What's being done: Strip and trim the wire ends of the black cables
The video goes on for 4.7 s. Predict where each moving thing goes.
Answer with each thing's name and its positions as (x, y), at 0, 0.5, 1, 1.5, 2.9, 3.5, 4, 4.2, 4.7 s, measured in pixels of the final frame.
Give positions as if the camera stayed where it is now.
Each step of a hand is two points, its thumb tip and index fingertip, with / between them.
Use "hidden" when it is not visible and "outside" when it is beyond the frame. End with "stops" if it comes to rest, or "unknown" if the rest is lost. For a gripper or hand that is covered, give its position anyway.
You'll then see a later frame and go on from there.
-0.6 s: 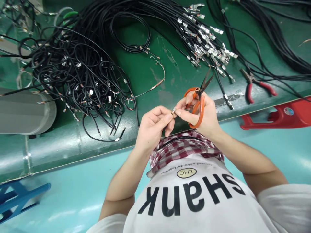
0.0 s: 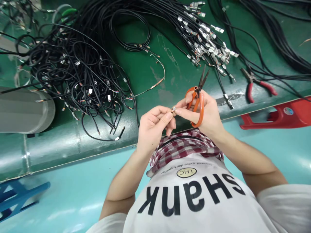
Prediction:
orange-handled scissors: (198, 96) (199, 97) (199, 94) (201, 102) (187, 113) (188, 114) (192, 112) (193, 111) (192, 116)
black cable with stripped end: (173, 112) (173, 113) (173, 111) (177, 115) (181, 133) (175, 137) (175, 134) (177, 133) (174, 136)
left hand: (172, 113)/(174, 116) (177, 115)/(173, 115) (173, 113)/(176, 117) (176, 120)/(180, 119) (179, 136)/(181, 134) (175, 138)/(177, 137) (175, 136)/(177, 133) (171, 137)/(179, 137) (174, 133)/(176, 137)
right hand: (177, 112)/(188, 103) (176, 114)/(190, 104) (178, 108)/(188, 101) (185, 115)/(190, 108) (187, 135)/(186, 122) (184, 138)/(183, 128) (182, 139)/(187, 121) (182, 134)/(188, 121) (181, 141)/(187, 123)

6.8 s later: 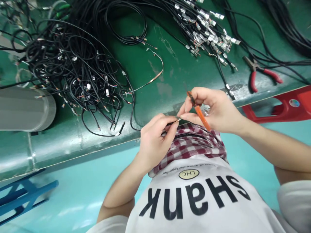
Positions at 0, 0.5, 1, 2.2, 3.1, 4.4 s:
orange-handled scissors: (197, 108) (182, 122) (183, 118) (206, 88) (190, 93) (191, 91)
black cable with stripped end: (176, 120) (175, 128) (179, 131) (172, 118) (164, 105) (168, 107)
left hand: (176, 124)/(178, 122) (177, 130)/(180, 131) (179, 133)/(182, 132) (172, 121)/(173, 117) (169, 110)/(166, 111) (168, 110)/(170, 112)
right hand: (183, 120)/(188, 112) (181, 125)/(185, 121) (183, 133)/(186, 125) (198, 97)/(203, 90) (166, 105)/(180, 97) (173, 107)/(181, 97)

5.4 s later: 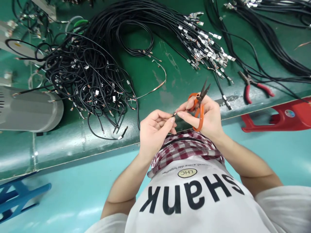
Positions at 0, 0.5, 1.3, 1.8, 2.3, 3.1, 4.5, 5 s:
orange-handled scissors: (199, 106) (197, 110) (187, 112) (183, 116) (183, 116) (183, 116) (190, 105) (183, 114)
black cable with stripped end: (174, 115) (174, 113) (166, 114) (165, 116) (165, 117) (164, 116) (161, 114) (165, 115)
left hand: (175, 119)/(172, 120) (176, 118)/(171, 110) (168, 118)/(170, 106) (167, 120)/(169, 108) (167, 121)/(170, 109) (165, 121)/(169, 108) (163, 118)/(164, 105) (167, 119)/(167, 105)
right hand: (178, 117)/(189, 108) (178, 116)/(188, 112) (179, 120)/(186, 111) (177, 121)/(187, 115) (178, 119)/(186, 115) (177, 120)/(189, 117) (183, 109)/(197, 103) (179, 117)/(186, 110)

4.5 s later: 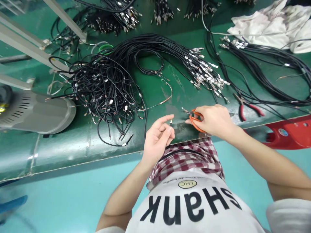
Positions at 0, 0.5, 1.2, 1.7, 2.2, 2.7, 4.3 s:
orange-handled scissors: (193, 118) (187, 126) (196, 102) (194, 99) stops
black cable with stripped end: (171, 124) (174, 125) (172, 124) (178, 126) (180, 127) (181, 126) (178, 134)
left hand: (173, 127)/(173, 117) (175, 129)/(175, 117) (175, 127)/(174, 125) (180, 128)/(179, 129) (178, 129)/(180, 130) (179, 129)/(181, 129) (178, 129)/(181, 125)
right hand: (188, 121)/(199, 117) (184, 127)/(190, 123) (196, 105)/(198, 101) (190, 121)/(187, 115) (184, 129)/(185, 127) (183, 129)/(183, 126) unknown

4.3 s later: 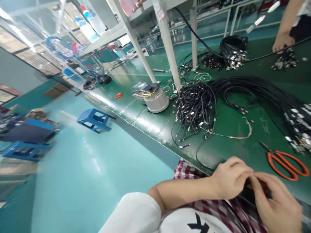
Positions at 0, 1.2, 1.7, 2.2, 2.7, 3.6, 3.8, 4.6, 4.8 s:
black cable with stripped end: (248, 181) (251, 170) (255, 172) (252, 168) (253, 170) (253, 172) (253, 170) (249, 167) (249, 169)
left hand: (253, 177)/(257, 176) (255, 167)/(248, 168) (255, 171)/(251, 172) (254, 165)/(247, 166) (254, 167)/(248, 168) (256, 170)/(249, 170) (255, 169)/(249, 170) (251, 166)/(248, 167) (253, 167)/(249, 166)

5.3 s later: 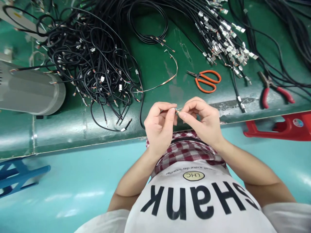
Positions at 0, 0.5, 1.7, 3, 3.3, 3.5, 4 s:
black cable with stripped end: (176, 111) (178, 111) (172, 122) (171, 122) (163, 120) (163, 117) (155, 123)
thin copper-colored wire: (174, 76) (174, 76) (174, 76) (174, 76) (174, 76) (174, 76) (180, 93)
left hand: (176, 109)/(176, 110) (177, 110)/(178, 107) (183, 121)/(184, 116) (177, 124)/(181, 118) (170, 122)/(171, 127) (169, 117)/(170, 123) (164, 121)/(166, 124)
right hand: (180, 114)/(183, 117) (184, 114)/(186, 115) (185, 118)/(188, 119) (199, 143)/(203, 143) (192, 146)/(193, 147) (175, 78)/(182, 72) (178, 66)/(180, 68)

